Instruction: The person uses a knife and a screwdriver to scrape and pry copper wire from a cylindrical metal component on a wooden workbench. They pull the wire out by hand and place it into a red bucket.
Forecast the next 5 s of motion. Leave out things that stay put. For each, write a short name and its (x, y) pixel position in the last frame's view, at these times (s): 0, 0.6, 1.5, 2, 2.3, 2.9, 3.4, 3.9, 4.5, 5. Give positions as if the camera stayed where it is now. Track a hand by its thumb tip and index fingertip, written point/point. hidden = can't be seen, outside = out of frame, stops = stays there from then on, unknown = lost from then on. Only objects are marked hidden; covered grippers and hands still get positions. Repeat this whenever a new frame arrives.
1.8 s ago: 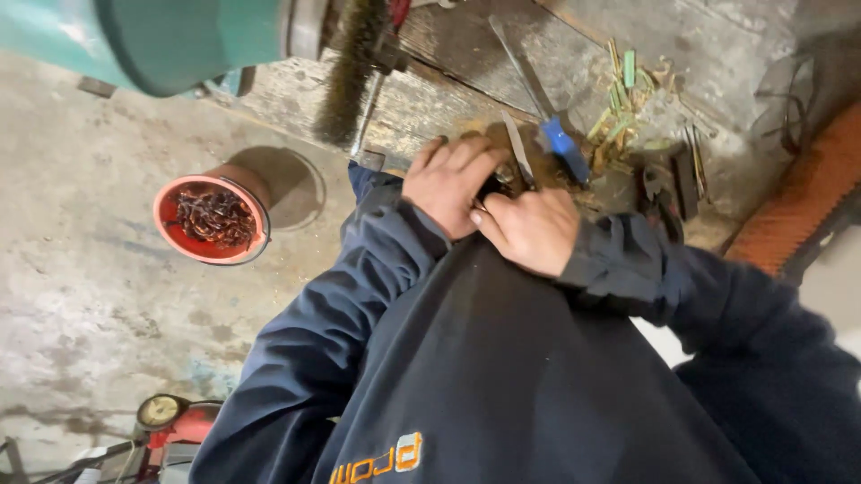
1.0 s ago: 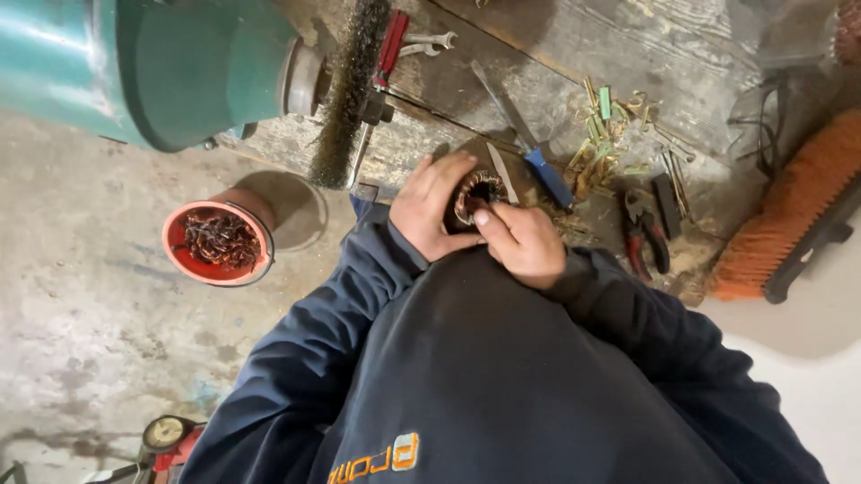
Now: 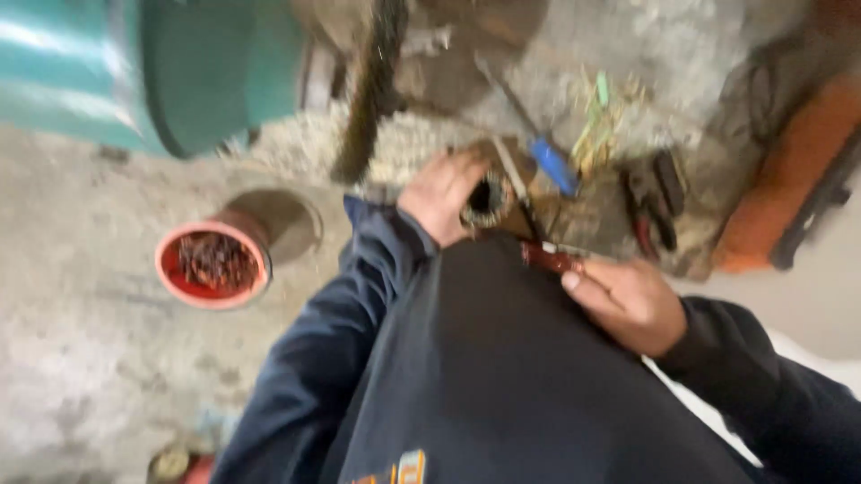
cylindrical metal stator with copper windings: (484, 199) (505, 187) stops
bundle of copper wire: (549, 258) (562, 220) (527, 255) (525, 250) (520, 235) (512, 254) (495, 270) (456, 272) (406, 264) (278, 287)
left hand: (478, 232)/(486, 160) (518, 248)/(535, 211) (521, 270)/(507, 264) (535, 282)/(518, 284) (498, 229)/(493, 219) (503, 270)/(484, 266) (508, 283)/(503, 278) (464, 284)/(451, 264) (401, 279)/(407, 283) (288, 286)/(286, 280)
right hand: (570, 272)/(560, 268) (603, 219)/(602, 254) (544, 267)/(544, 272) (554, 262)/(558, 242) (584, 270)/(568, 220) (530, 244)/(525, 223) (523, 250)/(503, 243) (477, 281)/(481, 274) (438, 273)/(442, 266) (463, 235)/(471, 225)

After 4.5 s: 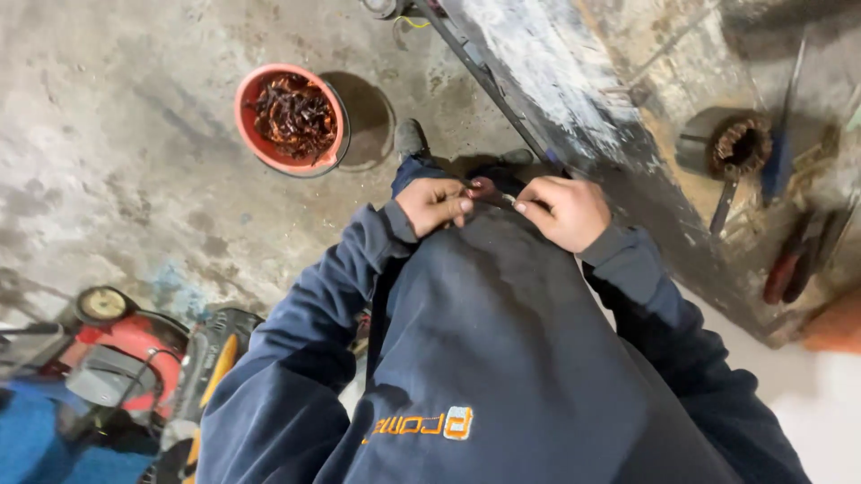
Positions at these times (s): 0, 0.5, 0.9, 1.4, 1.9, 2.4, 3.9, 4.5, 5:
cylindrical metal stator with copper windings: (724, 144) (724, 144) (724, 144) (724, 144) (724, 144) (724, 144) (724, 144) (721, 132) (696, 135)
bundle of copper wire: (483, 191) (306, 181) hidden hidden hidden hidden hidden hidden hidden
knife with dark handle: (724, 206) (724, 206) (724, 206) (724, 206) (724, 206) (724, 206) (724, 206) (665, 135) (688, 155)
left hand: (467, 205)/(466, 214) (317, 184)/(316, 178) (332, 156)/(317, 148) (469, 172)/(472, 163) (498, 154)/(500, 145) (581, 154)/(587, 134) (571, 157)/(597, 143) (566, 165)/(604, 108) (552, 176)/(586, 98)
right hand: (518, 207)/(523, 203) (526, 197)/(534, 192) (545, 197)/(559, 194) (469, 178)/(476, 172) (602, 183)/(605, 185) (667, 143)/(670, 132) (610, 148)/(621, 120) (583, 175)/(608, 154) (622, 180)/(627, 171)

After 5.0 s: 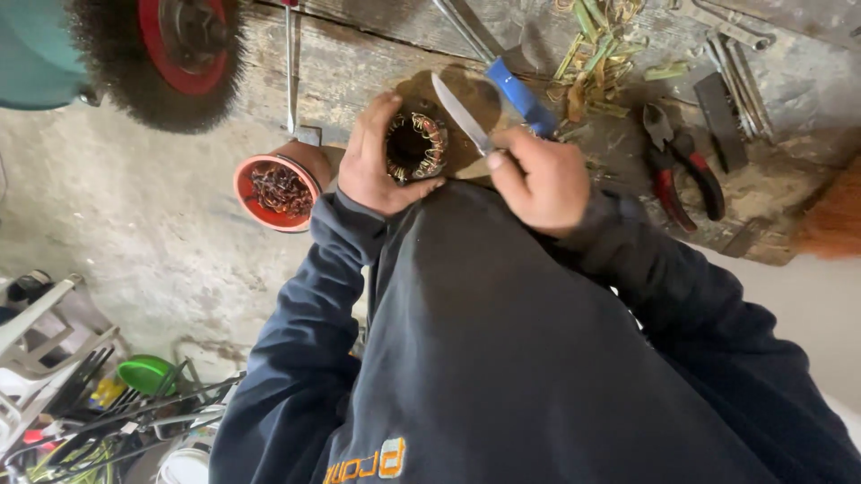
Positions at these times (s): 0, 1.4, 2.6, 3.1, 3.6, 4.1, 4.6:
cylindrical metal stator with copper windings: (413, 147) (359, 267) (354, 279) (367, 270) (370, 271) (359, 281) (359, 283)
knife with dark handle: (478, 134) (390, 260) (424, 250) (435, 235) (450, 231) (434, 243) (427, 247)
left hand: (437, 181)/(393, 98) (401, 186)/(437, 223) (393, 188)/(447, 231) (383, 177)/(433, 219) (380, 183)/(444, 189) (383, 194)/(455, 209) (380, 191)/(459, 213)
right hand: (494, 158)/(495, 142) (442, 244)/(460, 222) (460, 243)/(479, 234) (467, 231)/(483, 222) (481, 228)/(490, 220) (462, 238)/(479, 230) (457, 243)/(482, 236)

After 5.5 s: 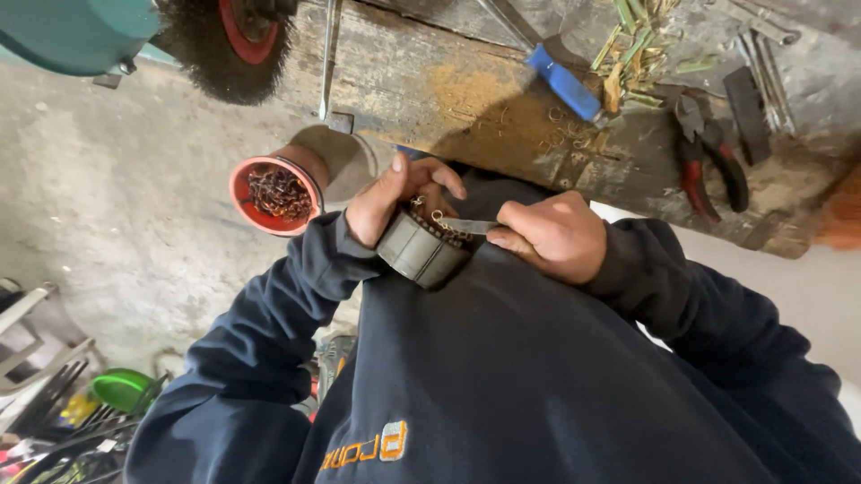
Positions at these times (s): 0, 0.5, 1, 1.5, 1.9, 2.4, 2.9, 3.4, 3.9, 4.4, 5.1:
knife with dark handle: (479, 227) (497, 225) (482, 226) (489, 229) (476, 221) (475, 228) (482, 222) (470, 226) (466, 215) (468, 213) (465, 223)
left hand: (397, 152)/(460, 194) (397, 165)/(456, 202) (394, 177)/(451, 208) (386, 182)/(441, 208) (372, 191)/(424, 208) (374, 195)/(424, 212) (367, 194)/(420, 209) (347, 189)/(415, 211) (331, 192)/(405, 209) (340, 189)/(409, 209) (363, 194)/(419, 219)
right hand: (490, 242)/(512, 233) (508, 234)/(519, 228) (493, 238)/(507, 231) (501, 242)/(513, 236) (490, 229)/(502, 223) (491, 242)/(515, 232) (493, 231)/(501, 224) (484, 235)/(496, 228) (478, 226)/(489, 215) (480, 226)/(495, 217) (479, 232)/(506, 222)

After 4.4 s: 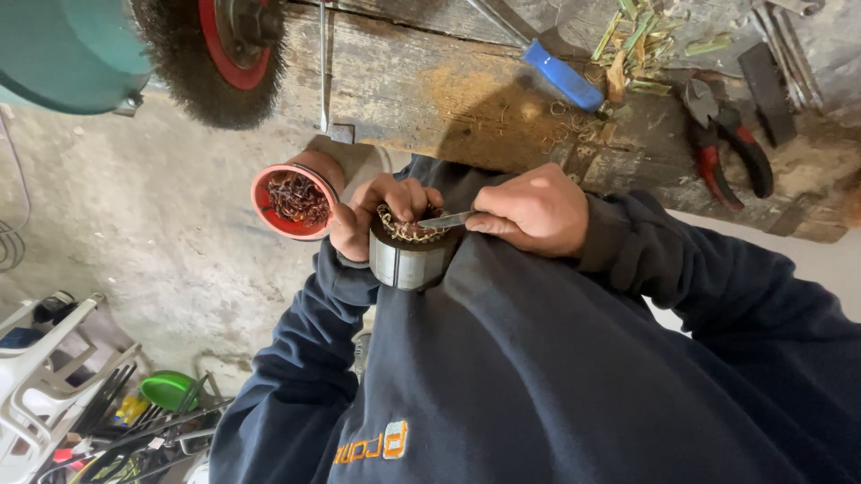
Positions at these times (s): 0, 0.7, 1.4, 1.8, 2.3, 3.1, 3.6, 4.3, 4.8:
cylindrical metal stator with copper windings: (410, 249) (420, 255) (415, 256) (415, 256) (412, 257) (412, 261) (412, 241) (447, 242) (446, 245)
knife with dark handle: (456, 219) (454, 229) (455, 225) (455, 224) (459, 222) (453, 234) (455, 169) (499, 214) (451, 230)
left hand: (328, 207)/(400, 219) (352, 210)/(410, 228) (347, 215)/(400, 228) (351, 219)/(399, 231) (337, 221)/(393, 230) (319, 221)/(391, 233) (308, 233)/(375, 219) (430, 220)/(430, 230) (439, 220)/(427, 227)
right hand: (469, 231)/(484, 221) (469, 237)/(496, 225) (469, 234)/(482, 225) (469, 233)/(484, 225) (469, 232)/(477, 224) (466, 240)/(472, 226) (461, 244)/(432, 170) (487, 252)/(487, 205) (458, 223)/(496, 205)

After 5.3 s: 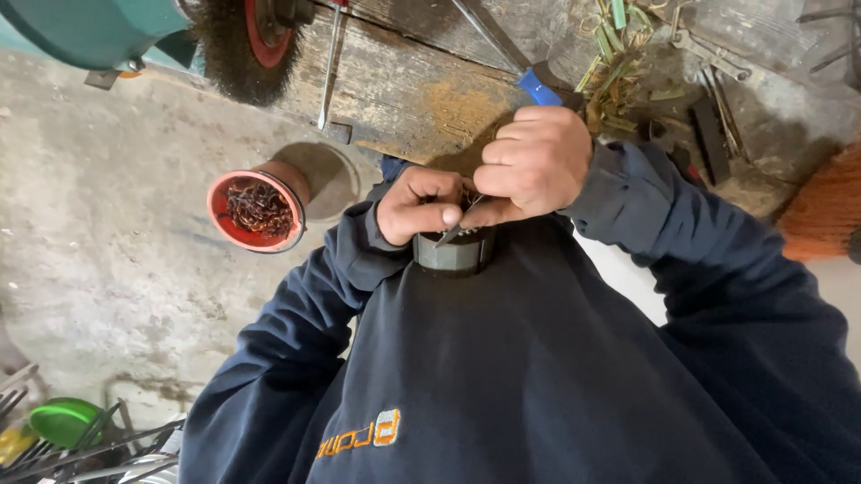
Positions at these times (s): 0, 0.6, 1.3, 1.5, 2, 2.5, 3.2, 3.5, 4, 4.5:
knife with dark handle: (464, 218) (465, 244) (469, 221) (469, 216) (470, 221) (487, 219) (465, 213) (465, 217) (470, 234) (479, 226)
left hand: (457, 215)/(432, 220) (466, 233)/(431, 228) (453, 215)/(429, 224) (450, 212)/(431, 223) (451, 211)/(434, 225) (462, 210)/(434, 222) (439, 213)/(419, 219) (436, 209)/(418, 219) (442, 214)/(427, 224) (456, 213)/(460, 217)
right hand: (459, 219)/(512, 183) (469, 237)/(520, 216) (474, 217)/(509, 211) (475, 215)/(510, 208) (478, 221)/(522, 215) (497, 210)/(518, 207) (473, 203)/(500, 203) (473, 207)/(498, 206) (478, 234)/(512, 213) (493, 220)/(511, 214)

